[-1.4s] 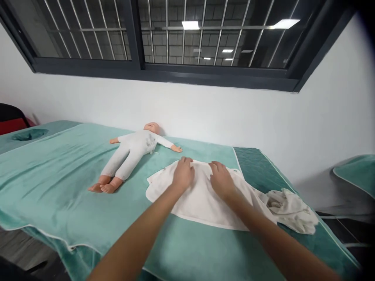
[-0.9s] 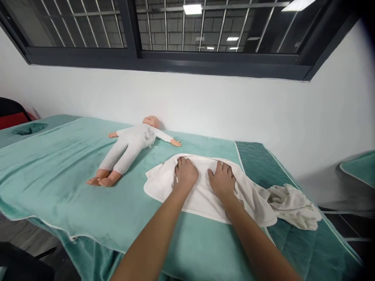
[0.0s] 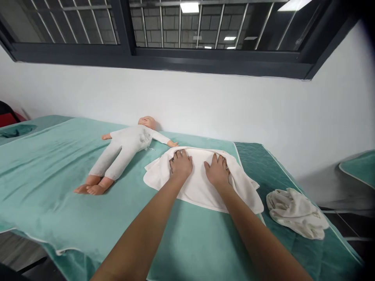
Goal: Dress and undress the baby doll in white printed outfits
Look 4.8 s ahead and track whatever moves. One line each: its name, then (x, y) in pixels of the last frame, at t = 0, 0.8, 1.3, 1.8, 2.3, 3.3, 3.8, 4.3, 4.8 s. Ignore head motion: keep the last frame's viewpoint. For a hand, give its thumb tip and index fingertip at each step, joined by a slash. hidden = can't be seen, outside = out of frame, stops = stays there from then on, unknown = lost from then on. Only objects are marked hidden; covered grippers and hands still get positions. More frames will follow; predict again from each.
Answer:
white printed baby shirt: (200, 178) (200, 176) (200, 175) (198, 175) (201, 175) (200, 175) (209, 175) (212, 176) (212, 176)
left hand: (190, 156)/(183, 149) (191, 156)/(184, 150) (191, 156)/(185, 151) (166, 155)/(168, 152) (152, 157)/(150, 158) (151, 171)/(148, 172) (196, 185)/(196, 185) (158, 167)/(161, 163) (151, 153)/(151, 149)
right hand: (208, 162)/(216, 154) (206, 160)/(215, 154) (206, 162)/(209, 157) (201, 164)/(199, 160) (201, 163)/(199, 159) (203, 164)/(199, 159) (192, 154)/(191, 153) (190, 160)/(188, 156) (191, 158)/(193, 153)

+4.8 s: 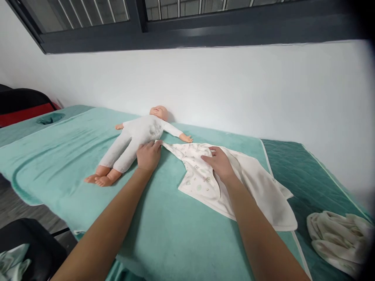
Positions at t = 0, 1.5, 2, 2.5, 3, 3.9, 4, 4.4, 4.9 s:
white printed baby shirt: (230, 179) (230, 180) (217, 177) (216, 176) (215, 175) (213, 177) stops
left hand: (160, 146)/(161, 142) (196, 198)/(194, 194) (157, 176)/(154, 172) (172, 180)/(174, 180) (180, 184)/(183, 183) (189, 190)/(183, 200) (189, 189)/(182, 200) (188, 187)/(181, 198) (188, 186)/(180, 197)
right hand: (204, 156)/(208, 150) (213, 157)/(210, 153) (184, 150)/(182, 144) (188, 159)/(188, 151) (184, 157)/(189, 145) (268, 175)/(276, 183) (268, 177)/(277, 185) (284, 168)/(284, 167) (237, 174)/(238, 160)

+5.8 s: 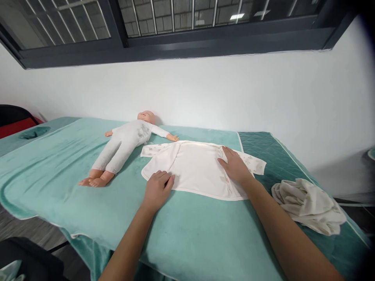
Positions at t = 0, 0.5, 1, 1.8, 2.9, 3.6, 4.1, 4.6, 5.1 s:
baby doll with white cloth body: (131, 134) (131, 134) (131, 134) (131, 134) (198, 154) (200, 159) (208, 164) (212, 163) (211, 163)
white printed baby shirt: (198, 169) (198, 168) (198, 169) (198, 169) (198, 169) (196, 169) (192, 172) (190, 172) (188, 171)
left hand: (174, 176)/(168, 187) (173, 176)/(167, 186) (170, 175)/(164, 186) (106, 146)/(106, 145) (183, 160)/(186, 156) (174, 156)/(174, 153) (160, 149)/(160, 150) stops
right hand: (220, 158)/(222, 147) (224, 160)/(223, 146) (208, 163)/(206, 151) (152, 125)/(161, 122) (202, 127)/(210, 126) (165, 148)/(169, 144) (171, 147)/(175, 142) (178, 151)/(181, 148) (178, 152)/(181, 149)

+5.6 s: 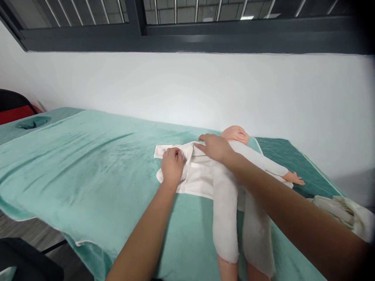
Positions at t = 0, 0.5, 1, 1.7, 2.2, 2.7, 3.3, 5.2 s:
baby doll with white cloth body: (237, 169) (238, 167) (234, 163) (226, 166) (226, 167) (226, 167) (214, 164) (211, 166)
white printed baby shirt: (210, 175) (223, 174) (230, 173) (221, 167) (221, 166) (219, 166) (219, 164) (222, 163)
left hand: (180, 153)/(182, 152) (180, 155)/(177, 155) (204, 149)/(203, 149) (226, 152)/(225, 154) (208, 184)/(209, 178) (209, 156)/(210, 155) (259, 156)/(261, 151) (241, 141)/(235, 137)
right hand: (199, 143)/(200, 141) (265, 154)/(260, 157) (260, 153)/(252, 152) (241, 163)/(234, 152) (242, 163)/(235, 154) (242, 163)/(235, 154) (239, 165)/(235, 152) (256, 163)/(247, 148)

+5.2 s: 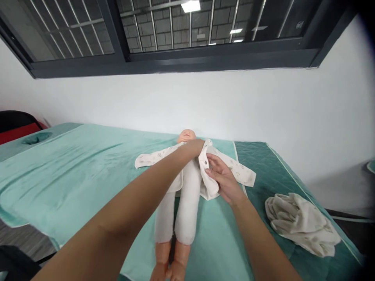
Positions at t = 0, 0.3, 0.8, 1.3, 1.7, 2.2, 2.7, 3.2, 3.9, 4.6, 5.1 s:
baby doll with white cloth body: (183, 172) (183, 172) (183, 172) (183, 172) (183, 172) (183, 172) (183, 172) (183, 172) (185, 171) (188, 165) (188, 166)
white printed baby shirt: (190, 169) (185, 169) (185, 169) (186, 169) (183, 168) (185, 168) (184, 169) (182, 170) (186, 168) (190, 163) (190, 164)
left hand: (210, 148)/(207, 144) (209, 151)/(204, 145) (190, 142)/(194, 139) (177, 147)/(185, 144) (155, 194)/(160, 186) (164, 196)/(167, 192) (153, 198)/(156, 195) (153, 200)/(155, 196) (167, 164)/(171, 165) (164, 157)/(168, 157) (145, 154)/(146, 152)
right hand: (206, 168)/(204, 155) (202, 173)/(198, 157) (205, 173)/(200, 165) (207, 170)/(204, 164) (213, 168)/(211, 164) (206, 201)/(209, 188) (213, 201)/(215, 190) (212, 205)/(203, 187) (209, 166)/(207, 166) (217, 161)/(213, 160) (218, 163)/(217, 161)

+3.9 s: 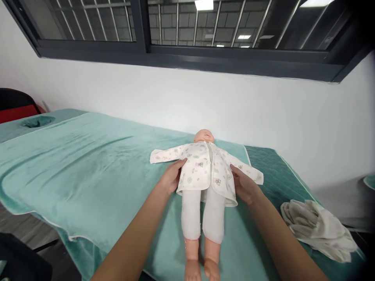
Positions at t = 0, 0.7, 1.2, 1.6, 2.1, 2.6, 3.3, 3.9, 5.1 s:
left hand: (189, 160)/(191, 161) (182, 152)/(186, 153) (161, 148)/(162, 147) (155, 149)/(156, 147) (156, 151)/(150, 148) (167, 151)/(168, 145) (175, 153)/(177, 148) (182, 178)/(187, 168) (160, 166)/(161, 166)
right hand: (229, 166)/(225, 166) (236, 162)/(231, 160) (237, 164)/(235, 161) (243, 165)/(244, 165) (246, 169)/(248, 167) (213, 184)/(218, 167) (227, 218)/(224, 198) (228, 194)/(225, 184) (268, 197)/(266, 201)

